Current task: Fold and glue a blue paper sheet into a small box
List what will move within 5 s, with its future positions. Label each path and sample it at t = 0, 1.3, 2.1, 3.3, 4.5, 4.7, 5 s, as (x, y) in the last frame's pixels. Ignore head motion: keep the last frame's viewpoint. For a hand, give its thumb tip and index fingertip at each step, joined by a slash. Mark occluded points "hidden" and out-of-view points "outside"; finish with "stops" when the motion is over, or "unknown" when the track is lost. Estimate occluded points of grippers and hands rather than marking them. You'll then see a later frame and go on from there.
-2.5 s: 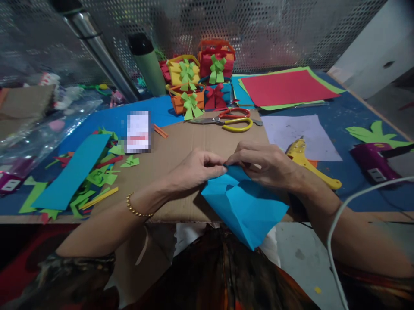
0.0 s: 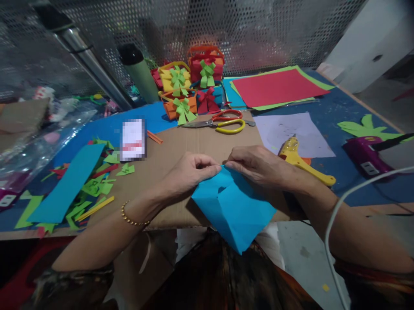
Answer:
folded blue paper sheet: (234, 208) (241, 212) (231, 179) (232, 172) (230, 185) stops
left hand: (225, 170)/(221, 177) (226, 179)/(214, 185) (211, 165)/(199, 171) (220, 161)/(208, 169) (223, 165)/(226, 167) (225, 164)/(225, 168) (223, 163)/(220, 171)
right hand: (225, 165)/(233, 172) (220, 172)/(229, 177) (256, 114)/(238, 133) (230, 149)/(239, 152) (227, 163)/(239, 161) (223, 161)/(239, 162) (221, 154)/(237, 161)

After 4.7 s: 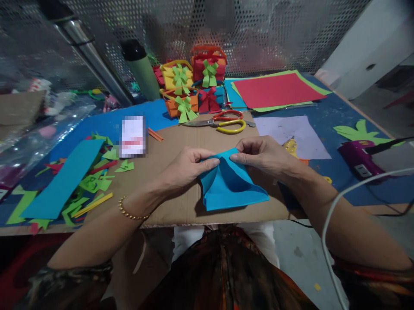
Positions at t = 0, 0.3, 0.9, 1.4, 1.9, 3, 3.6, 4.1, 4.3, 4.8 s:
folded blue paper sheet: (231, 183) (231, 181) (231, 170) (218, 144) (218, 149) (216, 158) (218, 158) (214, 161) (218, 168) (223, 174)
left hand: (226, 162)/(226, 167) (225, 161)/(221, 169) (216, 153)/(214, 160) (196, 133)/(200, 139) (199, 135)/(203, 140) (204, 141)/(208, 146) (203, 141)/(208, 147) (204, 143)/(206, 153) (208, 147)/(215, 150) (214, 154)/(224, 154)
right hand: (225, 159)/(240, 161) (223, 153)/(238, 160) (237, 140)/(234, 157) (229, 154)/(230, 146) (237, 155)/(236, 140) (231, 148)/(231, 155) (236, 156)/(227, 146) (226, 156)/(230, 157) (222, 158)/(222, 157) (222, 152)/(233, 148)

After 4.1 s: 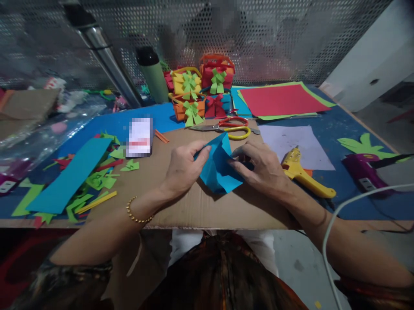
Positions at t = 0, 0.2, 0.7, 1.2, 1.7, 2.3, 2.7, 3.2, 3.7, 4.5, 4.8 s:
folded blue paper sheet: (219, 165) (223, 172) (227, 179) (229, 184) (228, 192) (232, 196) (231, 188) (232, 192) (229, 192) (229, 194) (227, 198)
left hand: (210, 147)/(212, 157) (214, 152)/(221, 155) (220, 159)/(229, 160) (221, 159)/(228, 163) (223, 163)/(229, 169) (228, 162)/(216, 177) (224, 160)/(218, 173) (223, 160)/(223, 172) (223, 160)/(221, 172) (224, 162)/(229, 171) (225, 166)/(226, 177)
right hand: (231, 161)/(234, 162) (228, 163)/(227, 162) (228, 157)/(238, 154) (233, 161)/(245, 165) (227, 161)/(239, 169) (226, 162)/(233, 169) (231, 157)/(241, 167) (233, 159)/(238, 162) (236, 160)/(234, 166) (230, 164)/(234, 163) (228, 170)/(234, 169)

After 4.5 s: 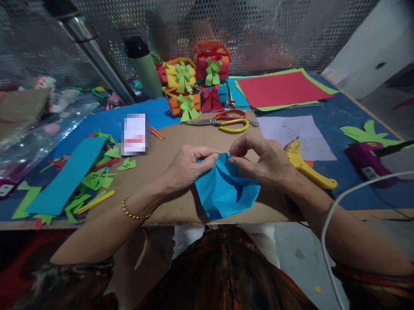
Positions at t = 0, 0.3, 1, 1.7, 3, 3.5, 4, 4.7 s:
folded blue paper sheet: (226, 189) (224, 193) (227, 193) (226, 196) (224, 199) (223, 197) (223, 193) (222, 191)
left hand: (221, 157)/(227, 165) (222, 161)/(223, 171) (221, 161)/(224, 170) (222, 162)/(223, 174) (223, 166)/(221, 177) (222, 165)/(220, 176) (221, 162)/(218, 172) (221, 160)/(218, 169)
right hand: (227, 159)/(232, 157) (225, 164)/(231, 163) (222, 168)/(234, 165) (222, 169)/(235, 167) (222, 168)/(230, 172) (225, 159)/(240, 169) (224, 155)/(243, 167) (231, 147)/(248, 168)

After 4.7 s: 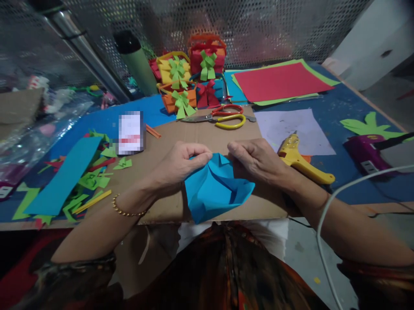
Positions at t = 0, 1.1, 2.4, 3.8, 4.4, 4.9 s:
folded blue paper sheet: (217, 189) (219, 192) (218, 192) (211, 176) (207, 177) (204, 178)
left hand: (215, 157)/(212, 166) (215, 161)/(213, 171) (216, 159)/(212, 169) (226, 156)/(211, 153) (218, 148)/(205, 156) (220, 152)/(205, 157)
right hand: (224, 144)/(243, 165) (214, 170)/(232, 169) (221, 164)/(235, 170) (226, 152)/(236, 161) (226, 153)/(237, 162) (224, 156)/(238, 166)

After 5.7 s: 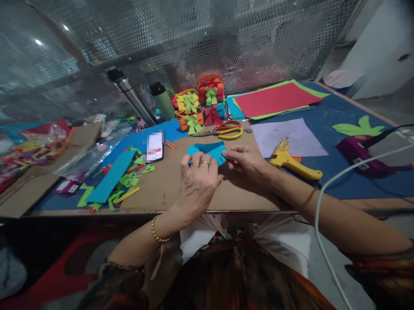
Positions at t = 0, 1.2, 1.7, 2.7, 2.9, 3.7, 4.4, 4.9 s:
folded blue paper sheet: (207, 155) (208, 148) (208, 150) (204, 146) (205, 149) stops
left hand: (220, 172)/(213, 165) (213, 159)/(220, 156) (210, 157)/(224, 155) (209, 155)/(213, 154) (209, 156)/(213, 155) (211, 155)/(215, 155) (211, 157)/(216, 156) (213, 157)/(216, 156)
right hand: (219, 154)/(229, 163) (219, 147)/(232, 158) (222, 141)/(232, 157) (216, 156)/(222, 158) stops

